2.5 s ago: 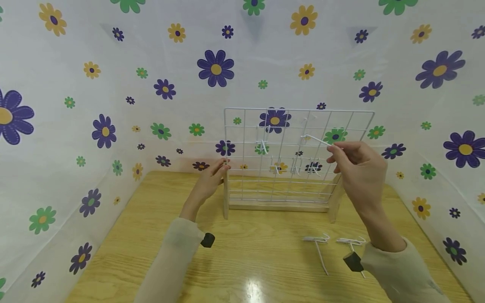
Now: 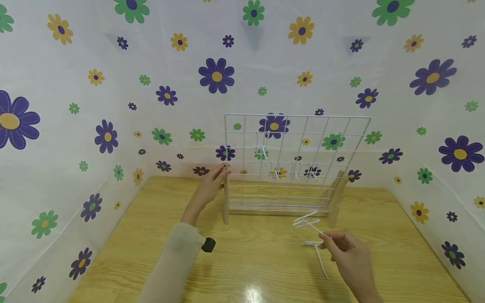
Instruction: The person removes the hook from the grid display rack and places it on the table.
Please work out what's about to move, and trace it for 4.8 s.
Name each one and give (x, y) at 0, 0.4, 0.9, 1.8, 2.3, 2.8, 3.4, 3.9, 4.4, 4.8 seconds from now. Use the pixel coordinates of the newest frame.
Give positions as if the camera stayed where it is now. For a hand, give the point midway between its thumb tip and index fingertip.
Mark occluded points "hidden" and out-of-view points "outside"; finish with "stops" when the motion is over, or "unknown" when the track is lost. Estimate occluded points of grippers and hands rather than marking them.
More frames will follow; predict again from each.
long white wire hook: (311, 225) (297, 235) (288, 242) (279, 248) (279, 250) stops
right hand: (321, 234) (305, 243) (295, 246) (287, 259) (283, 270) (285, 276) (284, 277) (283, 272) (282, 239) (281, 212)

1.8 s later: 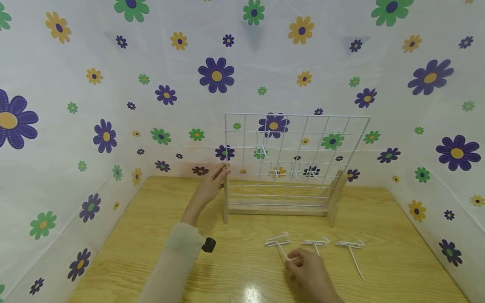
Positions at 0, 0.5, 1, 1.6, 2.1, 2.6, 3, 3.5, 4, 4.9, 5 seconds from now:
right hand: (287, 258) (283, 269) (285, 275) (284, 276) (284, 271) (282, 238) (281, 211) (275, 181) (267, 161) (271, 149) (275, 147)

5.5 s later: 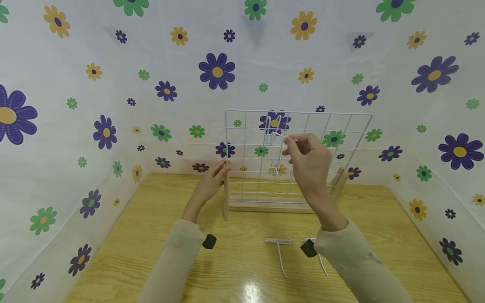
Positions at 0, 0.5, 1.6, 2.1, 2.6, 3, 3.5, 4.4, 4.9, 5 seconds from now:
long white wire hook: (278, 136) (288, 138) (302, 163) (301, 186) (300, 205) (290, 217) (270, 231) (249, 239) stops
right hand: (288, 139) (299, 143) (314, 170) (313, 191) (308, 209) (300, 221) (279, 234) (256, 240) (252, 242) (252, 244)

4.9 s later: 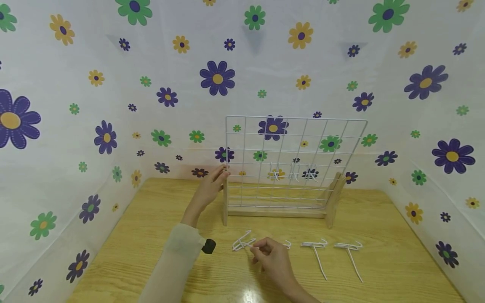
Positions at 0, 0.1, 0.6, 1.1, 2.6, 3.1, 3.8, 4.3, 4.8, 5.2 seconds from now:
long white wire hook: (246, 244) (246, 245) (244, 249) (244, 251) stops
short white wire hook: (310, 175) (310, 175) (310, 175) (310, 175) (310, 175) (310, 175) (310, 175) (313, 175) (316, 172) (320, 170)
right hand: (252, 246) (252, 248) (249, 262) (247, 275) (258, 239) (288, 203) (316, 181) (315, 179) (321, 174) (326, 170)

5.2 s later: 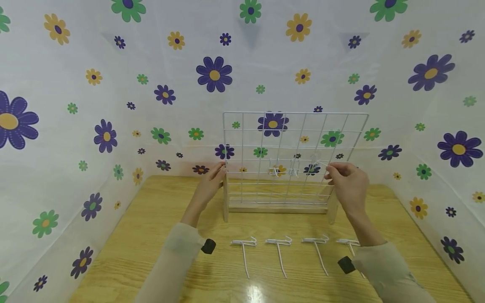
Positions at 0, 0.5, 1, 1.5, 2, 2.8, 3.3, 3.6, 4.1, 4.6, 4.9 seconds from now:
short white wire hook: (321, 166) (336, 166) (348, 181) (355, 200) (352, 218) (345, 247) (339, 259) (340, 260) (341, 263) stops
right hand: (326, 166) (341, 169) (353, 185) (358, 204) (354, 222) (346, 249) (342, 259) (343, 262) (343, 269) (344, 273) (344, 275)

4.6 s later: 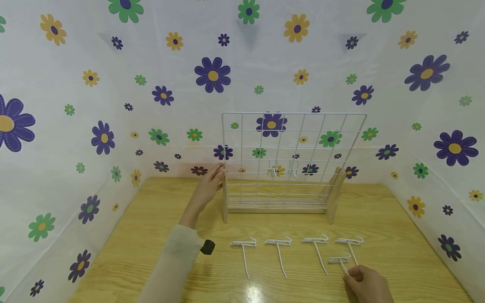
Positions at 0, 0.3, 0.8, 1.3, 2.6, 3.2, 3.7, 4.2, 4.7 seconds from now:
right hand: (344, 272) (345, 274) (344, 276) (344, 273) (312, 189) (296, 178) (291, 173) (294, 166) (298, 165)

